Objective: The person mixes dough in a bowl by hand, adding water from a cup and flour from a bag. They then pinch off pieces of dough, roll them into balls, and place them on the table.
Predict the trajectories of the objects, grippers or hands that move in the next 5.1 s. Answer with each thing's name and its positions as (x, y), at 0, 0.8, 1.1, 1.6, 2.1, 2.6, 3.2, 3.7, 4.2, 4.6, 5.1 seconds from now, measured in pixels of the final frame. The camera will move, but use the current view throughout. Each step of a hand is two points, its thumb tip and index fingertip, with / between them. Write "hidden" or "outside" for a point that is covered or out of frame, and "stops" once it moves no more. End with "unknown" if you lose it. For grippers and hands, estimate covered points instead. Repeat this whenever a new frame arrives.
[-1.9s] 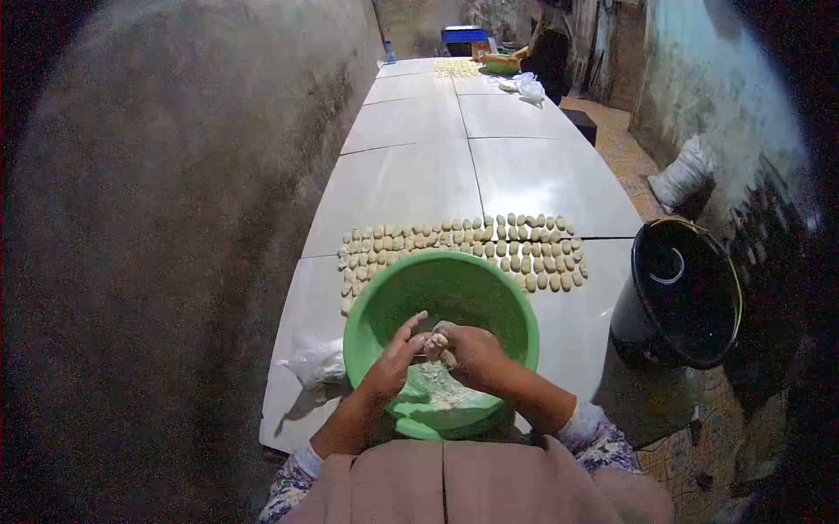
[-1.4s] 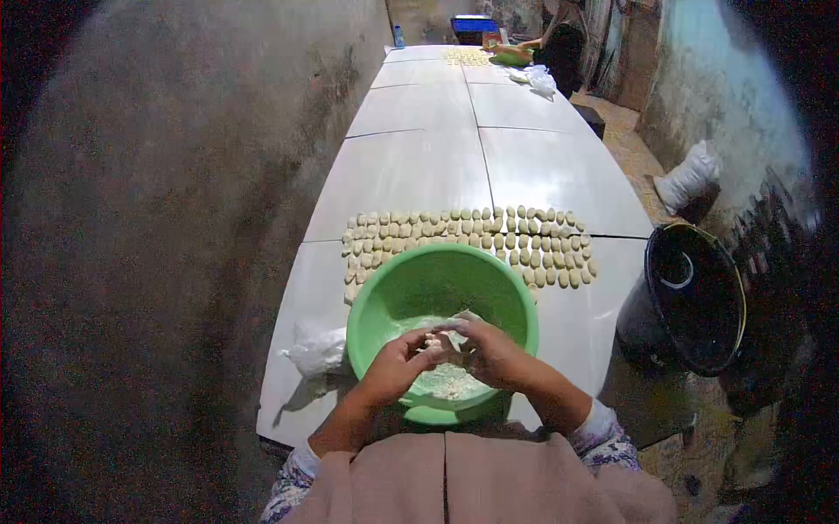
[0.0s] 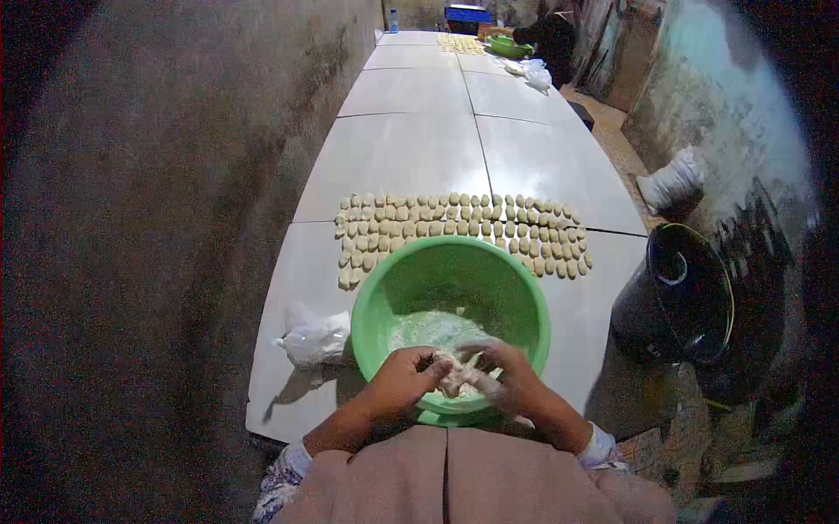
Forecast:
small oval dough piece: (450, 368) (458, 372) (450, 375) (495, 330) (495, 367) (473, 390) (457, 380) (424, 364) (434, 361) hidden hidden
left hand: (451, 361)/(449, 365) (456, 366)/(454, 369) (458, 371)/(460, 378) (456, 383)/(443, 374) (454, 422)/(464, 392) (461, 407)/(474, 372) (447, 393)/(458, 378) (425, 366)/(434, 358) (429, 318)/(460, 312) (402, 311)/(451, 277) (419, 299)/(458, 279)
right hand: (468, 380)/(463, 342) (478, 354)/(470, 336) (465, 378)/(452, 359) (505, 328)/(500, 323) (497, 369)/(490, 357) (481, 382)/(479, 339) (458, 383)/(467, 340) (479, 365)/(469, 331) (447, 356)/(450, 319) (411, 349)/(433, 270) (411, 309)/(417, 276)

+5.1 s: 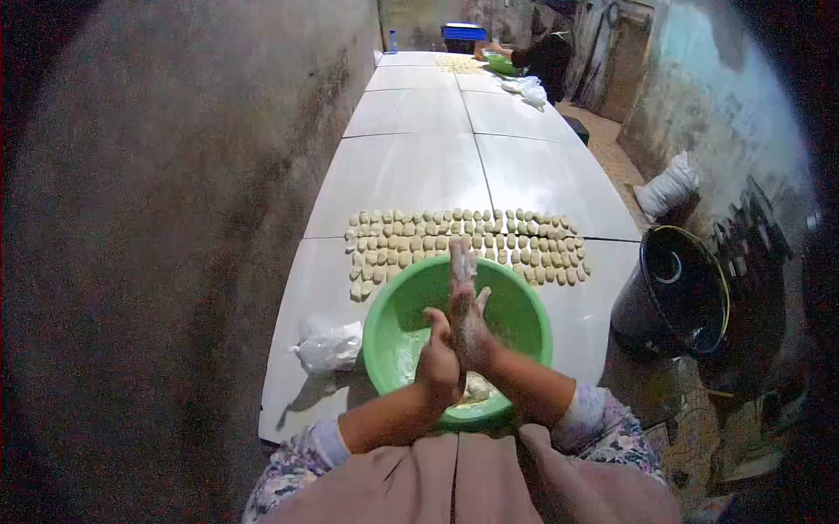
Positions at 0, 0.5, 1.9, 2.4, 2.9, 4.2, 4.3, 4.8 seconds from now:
left hand: (432, 301)/(466, 284) (419, 308)/(467, 298) (422, 316)/(475, 331) (418, 312)/(473, 328) (454, 333)/(481, 345) (468, 349)/(468, 366) (465, 349)/(467, 366) (468, 356)/(469, 366)
right hand: (422, 314)/(427, 284) (418, 313)/(437, 277) (464, 378)/(455, 328) (464, 373)/(459, 318) (469, 358)/(489, 295) (476, 338)/(469, 357) (470, 346)/(466, 359) (479, 336)/(470, 360)

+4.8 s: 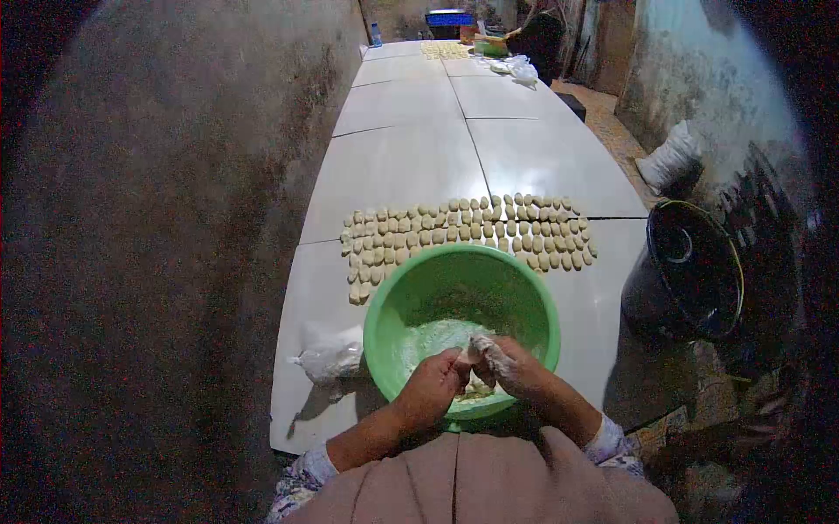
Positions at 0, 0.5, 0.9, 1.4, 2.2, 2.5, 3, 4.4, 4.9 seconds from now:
small oval dough piece: (469, 352) (469, 350) (470, 352) (474, 361) (467, 350) (468, 350) (467, 345) (345, 271) (344, 264)
left hand: (467, 358)/(470, 367) (468, 350)/(469, 373) (470, 353)/(481, 365) (459, 357)/(482, 358) (460, 346)/(463, 364) (467, 348)/(467, 365) (461, 340)/(463, 351) (357, 268)/(347, 277) (357, 262)/(345, 261)
right hand: (477, 337)/(471, 361) (478, 337)/(472, 363) (477, 345)/(471, 356) (477, 368)/(459, 351) (470, 352)/(468, 346) (474, 345)/(476, 357) (469, 351)/(464, 351) (495, 360)/(496, 353) (500, 357)/(503, 345)

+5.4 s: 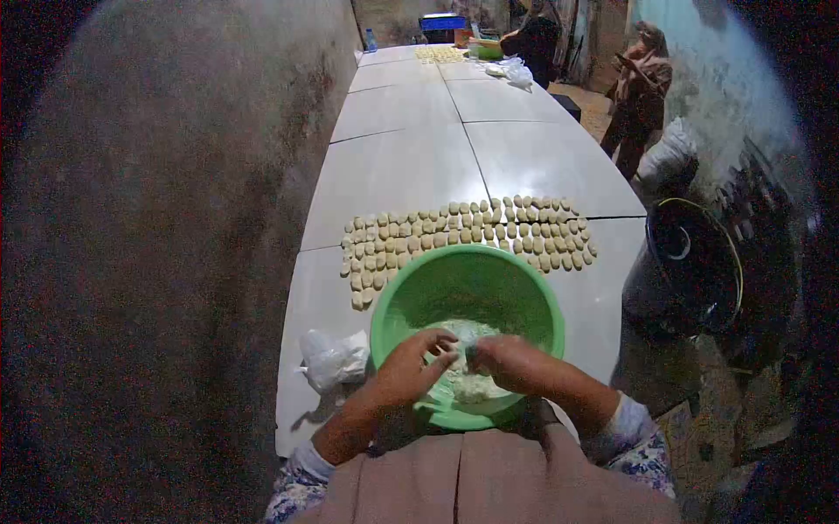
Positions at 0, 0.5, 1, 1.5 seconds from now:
floury lump of dough: (472, 365) (480, 347) (477, 349) (491, 355)
left hand: (457, 353)/(452, 336) (473, 363)/(468, 340) (464, 359)/(465, 354) (470, 381)/(472, 349)
right hand: (481, 366)/(478, 360) (488, 350)/(474, 333) (489, 338)/(478, 342) (492, 348)/(487, 340)

